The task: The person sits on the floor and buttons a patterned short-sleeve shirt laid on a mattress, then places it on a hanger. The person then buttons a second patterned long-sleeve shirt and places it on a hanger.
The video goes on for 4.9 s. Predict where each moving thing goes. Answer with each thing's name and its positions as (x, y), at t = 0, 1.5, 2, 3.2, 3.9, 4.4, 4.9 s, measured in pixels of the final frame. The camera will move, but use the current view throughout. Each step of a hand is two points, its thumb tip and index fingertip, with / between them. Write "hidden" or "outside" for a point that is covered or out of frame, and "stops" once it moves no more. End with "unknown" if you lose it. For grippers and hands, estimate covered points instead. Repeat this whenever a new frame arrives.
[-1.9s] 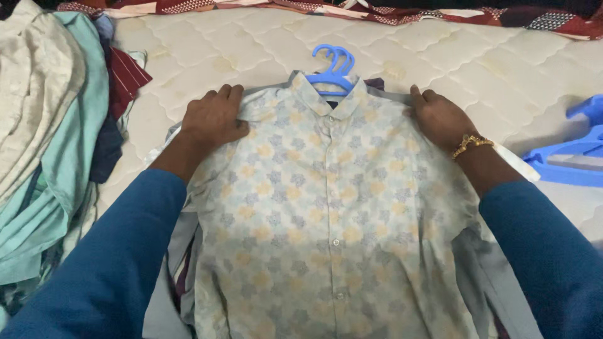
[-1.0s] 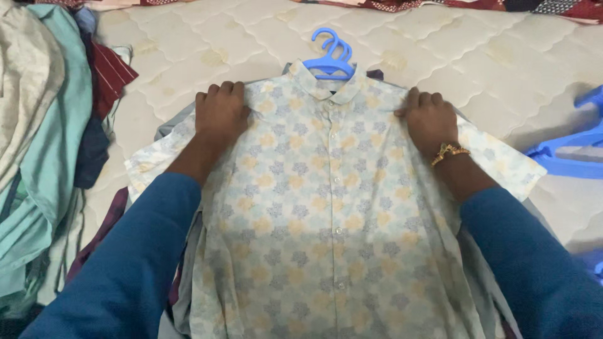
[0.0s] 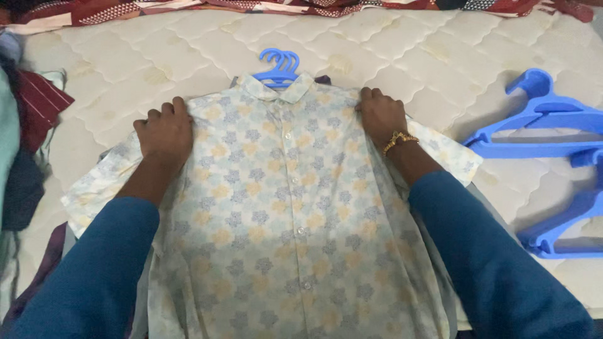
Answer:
floral short-sleeve shirt on a blue hanger: (297, 212) (296, 235) (301, 256) (304, 265) (301, 255) (306, 301) (302, 289)
left hand: (190, 120)/(177, 110) (40, 212)/(11, 208) (134, 314)/(128, 295) outside/(139, 330) outside (176, 277)/(153, 235) (121, 236)/(102, 223)
right hand: (357, 108)/(367, 101) (463, 162)/(473, 154) (422, 261)/(444, 261) (460, 326)/(447, 293) outside/(469, 317) (400, 253)/(419, 203) (432, 209)/(455, 176)

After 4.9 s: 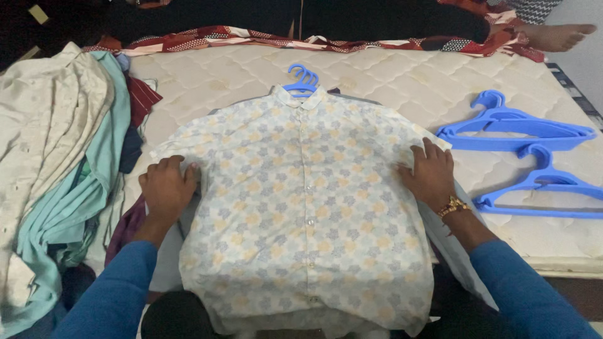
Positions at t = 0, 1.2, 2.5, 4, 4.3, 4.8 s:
cream patterned long-sleeve shirt: (47, 141) (47, 141) outside (7, 244) (43, 233) (41, 249)
left hand: (193, 167)/(182, 160) (79, 185)/(50, 157) (119, 201)/(114, 205) (66, 199)/(67, 178) (34, 188)/(16, 177) (86, 161)/(77, 149)
right hand: (399, 169)/(414, 146) (138, 182)/(159, 147) (134, 135)/(114, 147) (122, 199)/(119, 197) (190, 139)/(193, 139) (158, 202)/(155, 145)

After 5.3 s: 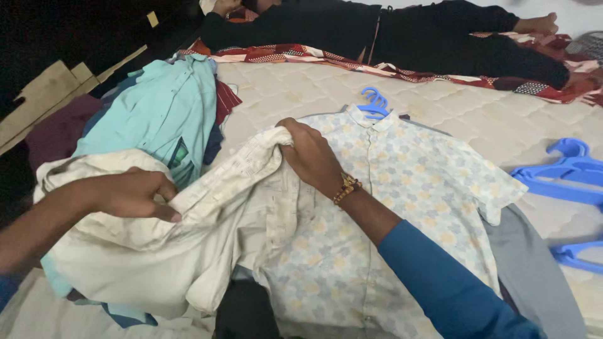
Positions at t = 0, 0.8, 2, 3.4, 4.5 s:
cream patterned long-sleeve shirt: (184, 231) (324, 264) (431, 223) (365, 214) (365, 240)
left hand: (177, 220)/(165, 209) (187, 196)/(199, 205) (332, 139)/(322, 147) (313, 193)/(306, 180) (338, 228)/(325, 228)
right hand: (285, 146)/(280, 129) (371, 202)/(351, 199) (550, 128)/(528, 142) (451, 202)/(464, 200) (416, 264)/(422, 266)

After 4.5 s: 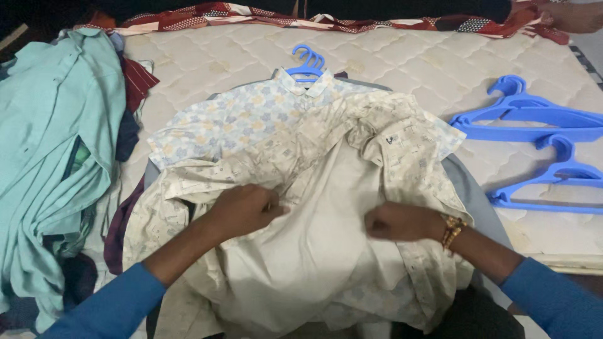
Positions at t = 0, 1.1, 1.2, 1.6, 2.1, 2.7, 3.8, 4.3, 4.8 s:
cream patterned long-sleeve shirt: (316, 221) (319, 223) (319, 224) (311, 221) (332, 278) (305, 184) (301, 219) (300, 219) (305, 215)
left hand: (284, 215)/(271, 216) (248, 153)/(243, 140) (247, 152)/(244, 139) (247, 150)/(248, 135) (214, 308)/(239, 303) (239, 45)/(240, 67) (214, 190)/(198, 192) (219, 192)/(202, 189) (199, 191)/(200, 199)
right hand: (369, 236)/(375, 236) (416, 155)/(406, 137) (415, 173)/(399, 160) (365, 168)/(375, 165) (475, 305)/(425, 304) (376, 53)/(389, 55) (330, 207)/(341, 167) (325, 224)/(333, 173) (316, 206)/(334, 183)

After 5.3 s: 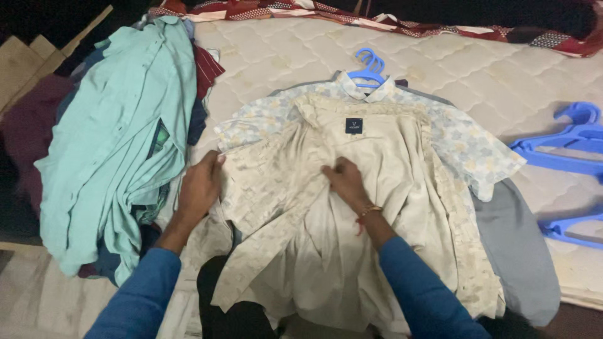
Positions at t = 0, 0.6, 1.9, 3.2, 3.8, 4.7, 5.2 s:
cream patterned long-sleeve shirt: (344, 212) (340, 217) (346, 205) (349, 207) (350, 207) (346, 194) (345, 191)
left hand: (222, 157)/(220, 159) (196, 159)/(198, 142) (302, 121)/(300, 104) (380, 152)/(375, 145) (372, 129)/(383, 134) (340, 91)/(359, 90) (352, 81)/(371, 81)
right hand: (324, 169)/(333, 175) (332, 206)/(342, 210) (330, 206)/(332, 212) (423, 163)/(433, 159) (437, 160)/(442, 155) (458, 215)/(461, 205) (585, 291)/outside

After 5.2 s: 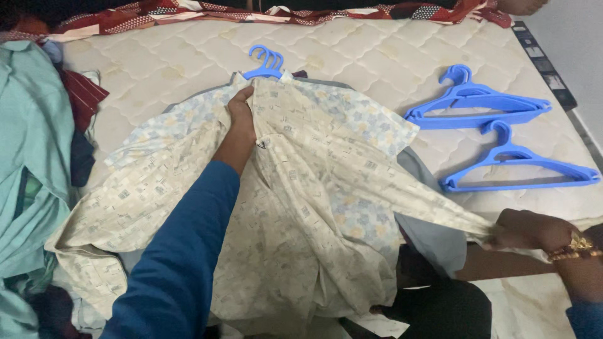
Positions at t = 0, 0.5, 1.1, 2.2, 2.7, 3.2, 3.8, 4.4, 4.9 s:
cream patterned long-sleeve shirt: (269, 202) (270, 214) (264, 213) (282, 223) (283, 225) (276, 225) (279, 239) (266, 229) (275, 213)
left hand: (250, 87)/(271, 84) (279, 120)/(260, 119) (372, 205)/(382, 200) (312, 176)/(313, 170) (146, 230)/(96, 219) (74, 247)/(51, 249) (18, 282)/(71, 282) (136, 217)/(113, 211) (206, 148)/(190, 128)
right hand: (485, 243)/(508, 239) (475, 238)/(470, 228) (442, 215)/(447, 203) (464, 234)/(472, 227) (311, 202)/(314, 199) (269, 206)/(271, 204) (237, 234)/(241, 231) (289, 170)/(289, 166) (322, 144)/(326, 129)

